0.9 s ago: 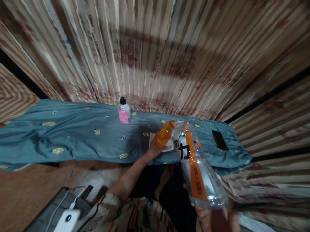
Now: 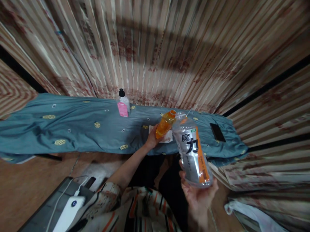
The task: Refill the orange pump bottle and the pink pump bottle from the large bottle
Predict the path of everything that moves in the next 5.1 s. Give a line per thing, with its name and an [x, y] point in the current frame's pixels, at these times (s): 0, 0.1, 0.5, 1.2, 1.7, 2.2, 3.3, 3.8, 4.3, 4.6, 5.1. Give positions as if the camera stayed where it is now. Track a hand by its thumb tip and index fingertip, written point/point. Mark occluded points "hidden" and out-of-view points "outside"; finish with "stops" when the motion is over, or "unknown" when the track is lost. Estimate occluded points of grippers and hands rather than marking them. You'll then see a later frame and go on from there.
large clear plastic bottle: [191, 150] [193, 150] [200, 148] [178, 147] [137, 140] [118, 121] [113, 121] stops
orange pump head with tube: [184, 119] [184, 119] [184, 119] [184, 119] [184, 119] [184, 119] [184, 119] [256, 117] [251, 114] [195, 93] [173, 108]
left hand: [166, 137]/[160, 125] [167, 137]/[161, 125] [166, 139]/[159, 123] [178, 174]/[170, 139] [147, 153]/[138, 139] [128, 136]/[115, 125] [117, 148]/[102, 139] [155, 143]/[147, 128] [167, 139]/[161, 124] [165, 137]/[161, 126] [165, 137]/[162, 126]
right hand: [213, 174]/[194, 159] [214, 174]/[194, 158] [217, 174]/[190, 156] [186, 160]/[165, 158] [153, 144]/[139, 149] [160, 150]/[157, 147] [179, 119]/[181, 115] [246, 119]/[253, 110] [248, 114]/[247, 107] [188, 99]/[189, 103] [168, 113]/[169, 114]

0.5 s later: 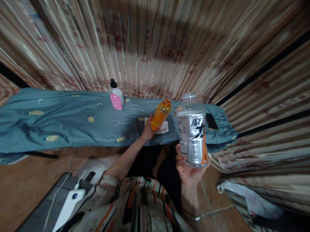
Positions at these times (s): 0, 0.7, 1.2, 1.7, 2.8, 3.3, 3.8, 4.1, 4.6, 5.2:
large clear plastic bottle: [192, 132] [171, 132] [131, 130] [111, 112] [105, 113] stops
orange pump head with tube: [178, 110] [178, 110] [178, 110] [178, 110] [178, 110] [243, 98] [238, 94] [187, 78] [166, 96] [166, 96]
left hand: [161, 129]/[154, 115] [173, 158]/[164, 128] [143, 142]/[133, 130] [123, 128]/[109, 118] [113, 141]/[96, 133] [151, 134]/[142, 120] [162, 130]/[156, 115] stops
right hand: [208, 155]/[184, 142] [181, 146]/[161, 146] [149, 135]/[135, 140] [156, 139]/[153, 137] [173, 110]/[175, 106] [235, 102]/[242, 93] [236, 95]/[236, 89] [181, 85]/[182, 90] [162, 102]/[163, 104] [163, 104]/[163, 101]

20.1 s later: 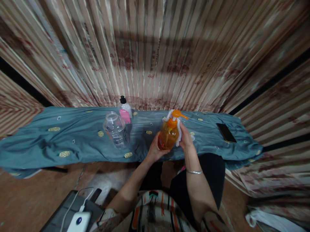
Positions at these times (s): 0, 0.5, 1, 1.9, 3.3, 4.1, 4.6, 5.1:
orange pump bottle: [169, 135] [169, 137] [169, 136] [171, 134] [156, 124] [170, 120] [192, 112] [192, 114]
orange pump head with tube: [174, 119] [176, 120] [177, 120] [182, 117] [155, 103] [178, 102] [206, 94] [204, 97]
white paper tissue: [179, 131] [178, 138] [171, 155] [187, 130] [159, 153] [162, 147] [164, 143] [164, 143]
left hand: [170, 152]/[162, 132] [171, 151]/[161, 134] [169, 153]/[161, 135] [170, 146]/[165, 130] [164, 136]/[154, 127] [173, 130]/[164, 122] [188, 127]/[180, 115] [176, 143]/[171, 129]
right hand: [176, 119]/[173, 119] [174, 126]/[171, 126] [168, 135]/[167, 133] [174, 132]/[174, 129] [159, 140]/[157, 139] unknown

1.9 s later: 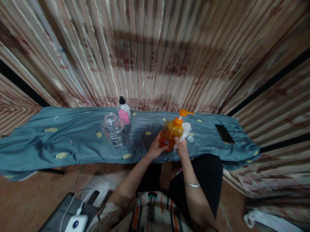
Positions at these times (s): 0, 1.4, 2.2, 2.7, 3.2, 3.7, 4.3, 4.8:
orange pump bottle: [170, 135] [156, 125] [169, 121] [191, 113] [191, 115] stops
orange pump head with tube: [181, 118] [155, 104] [177, 103] [204, 96] [202, 99] stops
white paper tissue: [186, 131] [158, 154] [161, 148] [163, 144] [163, 144] [163, 144] [163, 144] [165, 145]
left hand: [169, 147]/[164, 131] [163, 137]/[153, 128] [172, 131]/[163, 123] [187, 128]/[179, 116] [175, 144]/[170, 131] [166, 156]/[160, 141] [147, 149]/[146, 139] [157, 142]/[155, 135]
right hand: [173, 133]/[173, 130] [158, 142]/[156, 140] unknown

